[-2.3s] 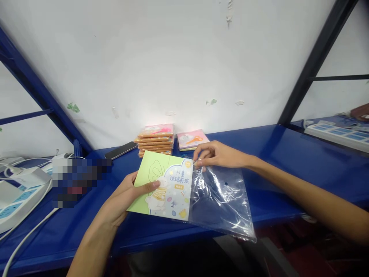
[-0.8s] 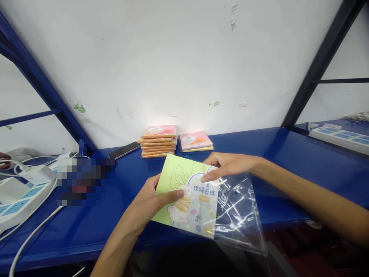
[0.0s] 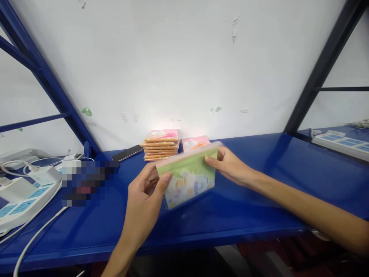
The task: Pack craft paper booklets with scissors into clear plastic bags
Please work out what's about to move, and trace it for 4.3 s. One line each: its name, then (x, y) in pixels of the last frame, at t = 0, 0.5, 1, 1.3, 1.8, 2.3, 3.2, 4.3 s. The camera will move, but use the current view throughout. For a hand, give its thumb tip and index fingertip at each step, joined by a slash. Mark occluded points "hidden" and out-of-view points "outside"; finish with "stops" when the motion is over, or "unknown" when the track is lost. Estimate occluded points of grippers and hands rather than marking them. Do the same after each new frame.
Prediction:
green craft paper booklet: (189, 176) (187, 201) (188, 211) stops
clear plastic bag: (190, 183) (187, 201) (188, 210) stops
blue scissors: hidden hidden (183, 166) (195, 165) (200, 154) (191, 171) (185, 177) (185, 175)
left hand: (175, 172)/(172, 164) (170, 173)/(168, 171) (164, 182)/(166, 180) (176, 187)/(177, 188) (177, 191)/(179, 188) (176, 190)/(178, 188) (174, 190)/(178, 182) (173, 186)/(182, 176)
right hand: (205, 160)/(195, 156) (195, 170)/(191, 165) (198, 170)/(187, 163) (199, 168)/(196, 164) (200, 159)/(202, 154) (192, 169)/(191, 163) (179, 168)/(178, 168) (182, 167)/(180, 167)

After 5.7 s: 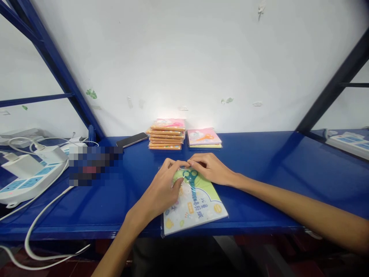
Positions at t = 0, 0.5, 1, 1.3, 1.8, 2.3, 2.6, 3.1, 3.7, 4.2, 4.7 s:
green craft paper booklet: (192, 200) (192, 200) (192, 200) (192, 200) (193, 199) (193, 177) (191, 187) (188, 193) stops
clear plastic bag: (192, 199) (193, 200) (193, 199) (193, 198) (193, 197) (193, 175) (191, 185) (188, 192) stops
blue scissors: (191, 182) (193, 183) (193, 183) (193, 183) (193, 182) (207, 186) (203, 191) (198, 193) stops
left hand: (180, 177)/(190, 164) (182, 177)/(190, 164) (177, 174)/(183, 165) (172, 172)/(170, 165) (173, 170)/(166, 166) (172, 160)/(168, 149) (169, 161)/(167, 159) (168, 169)/(169, 165) (174, 173)/(176, 165) (174, 173)/(178, 169) (173, 173)/(176, 172)
right hand: (190, 161)/(190, 171) (191, 160)/(189, 167) (192, 161)/(193, 163) (193, 164)/(196, 167) (194, 160)/(193, 163) (210, 140)/(207, 141) (199, 150)/(195, 141) (197, 162)/(193, 164) (198, 165)/(190, 163) (197, 165)/(190, 166) (203, 166)/(189, 163)

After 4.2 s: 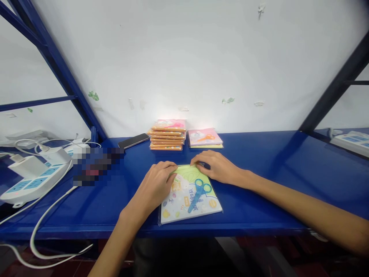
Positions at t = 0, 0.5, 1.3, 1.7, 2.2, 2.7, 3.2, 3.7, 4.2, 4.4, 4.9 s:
green craft paper booklet: (189, 193) (189, 193) (189, 193) (189, 193) (189, 193) (189, 196) (173, 170) (167, 122) stops
clear plastic bag: (189, 193) (188, 194) (188, 194) (189, 194) (189, 194) (189, 196) (173, 170) (167, 122) stops
blue scissors: (199, 193) (199, 193) (199, 193) (199, 193) (199, 193) (200, 196) (187, 169) (172, 122) stops
pink craft paper stack: (203, 138) (203, 138) (203, 138) (203, 138) (203, 138) (203, 138) (203, 138) (203, 138) (202, 137) (210, 139) (212, 155)
pink rabbit cover sleeve: (208, 138) (208, 138) (208, 138) (208, 138) (208, 138) (208, 138) (208, 138) (208, 138) (206, 138) (215, 140) (219, 161)
orange scissors: (208, 138) (208, 138) (208, 138) (208, 138) (208, 138) (208, 138) (208, 138) (208, 138) (207, 137) (217, 139) (228, 153)
clear plastic bag: (205, 138) (205, 138) (205, 138) (205, 138) (205, 138) (205, 138) (205, 138) (205, 138) (203, 137) (212, 138) (214, 156)
left hand: (175, 173)/(179, 170) (174, 174)/(178, 173) (181, 178)/(186, 172) (180, 180)/(185, 175) (177, 181)/(181, 177) (168, 172)/(168, 172) (151, 149)/(145, 148) (127, 149)/(129, 145) (141, 153)/(143, 152) (147, 156)/(149, 156) (178, 166)/(180, 157)
right hand: (198, 165)/(191, 166) (204, 167)/(190, 164) (208, 165)/(195, 169) (207, 165)/(194, 170) (206, 166)/(194, 170) (209, 158)/(197, 159) (194, 171)/(194, 178) (174, 119)/(189, 129) (208, 135)/(218, 142) (216, 134)/(224, 141) (223, 136)/(226, 140)

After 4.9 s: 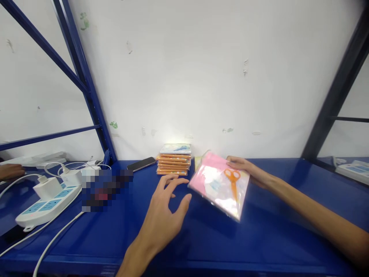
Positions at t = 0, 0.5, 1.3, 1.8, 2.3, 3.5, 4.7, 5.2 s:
pink craft paper stack: (218, 183) (216, 216) (208, 202) (189, 193) (184, 191) (160, 193) stops
pink rabbit cover sleeve: (225, 189) (225, 224) (216, 207) (197, 197) (192, 193) (208, 184) (201, 195) (201, 195)
orange scissors: (233, 181) (230, 208) (221, 199) (200, 191) (204, 210) (221, 218) stops
clear plastic bag: (219, 185) (216, 216) (209, 201) (218, 193) (257, 186) stops
left hand: (187, 193)/(189, 183) (184, 199)/(190, 197) (191, 197)/(189, 199) (176, 192)/(171, 192) (174, 192)/(166, 190) (150, 192)/(150, 188) outside/(232, 241) outside/(234, 239)
right hand: (227, 164)/(230, 168) (218, 183)/(219, 187) (217, 176)/(208, 179) (221, 185)/(215, 178) (231, 161)/(232, 160) (219, 173)/(226, 194) (213, 166)/(225, 169) (212, 160)/(222, 159)

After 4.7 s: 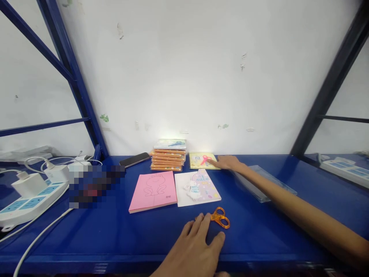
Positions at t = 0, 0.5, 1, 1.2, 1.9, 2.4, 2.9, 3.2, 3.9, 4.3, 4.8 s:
yellow craft paper stack: (202, 161) (199, 160) (218, 142) (220, 174) (185, 183) (188, 180) (185, 181) (176, 178) (172, 176) (189, 183) (178, 176)
yellow rabbit cover sleeve: (206, 161) (203, 160) (223, 143) (227, 177) (194, 184) (197, 181) (195, 182) (186, 179) (181, 177) (197, 186) (187, 174)
pink scissors: (206, 160) (201, 158) (222, 140) (223, 165) (185, 171) (189, 167) (186, 170) (179, 169) (176, 166) (192, 173) (217, 172)
clear plastic bag: (204, 161) (200, 160) (219, 142) (220, 174) (186, 183) (187, 180) (186, 181) (198, 176) (218, 161) stops
left hand: outside/(223, 233) (225, 268)/(225, 232) (224, 253)/(222, 224) (188, 196)/(188, 179) (169, 186)/(168, 174) (159, 185)/(162, 177) (172, 182)/(174, 190) (163, 181)/(165, 180) (160, 180)/(161, 174) (174, 184)/(175, 177) (164, 179)/(164, 169)
right hand: (207, 161)/(219, 164) (206, 156)/(216, 155) (230, 138)/(240, 140) (223, 150)/(233, 151) (200, 183)/(191, 177) (205, 175)/(194, 169) (200, 177)/(191, 171) (205, 169)/(197, 161) (228, 148)/(232, 152) (200, 177)/(204, 186) (217, 157)/(231, 172)

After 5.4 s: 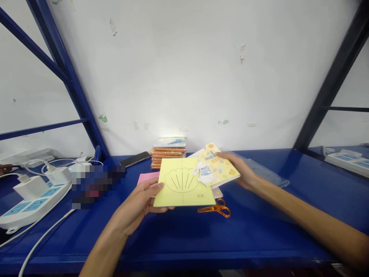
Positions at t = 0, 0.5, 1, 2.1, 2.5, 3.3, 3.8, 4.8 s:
yellow craft paper stack: (182, 182) (135, 172) (142, 184) (142, 188) stops
yellow rabbit cover sleeve: (214, 167) (208, 175) stops
left hand: (168, 184)/(172, 179) (122, 178)/(126, 173) (134, 189)/(132, 187) (152, 176)/(151, 189) (175, 191)/(169, 206) (176, 192)/(171, 206) (175, 193)/(168, 208) (174, 192)/(167, 207)
right hand: (216, 155)/(207, 159) (215, 158)/(231, 170) (216, 159)/(227, 171) (216, 156)/(231, 170) (212, 161)/(226, 176) (211, 162)/(226, 177) (211, 162)/(226, 178) (216, 159)/(216, 151)

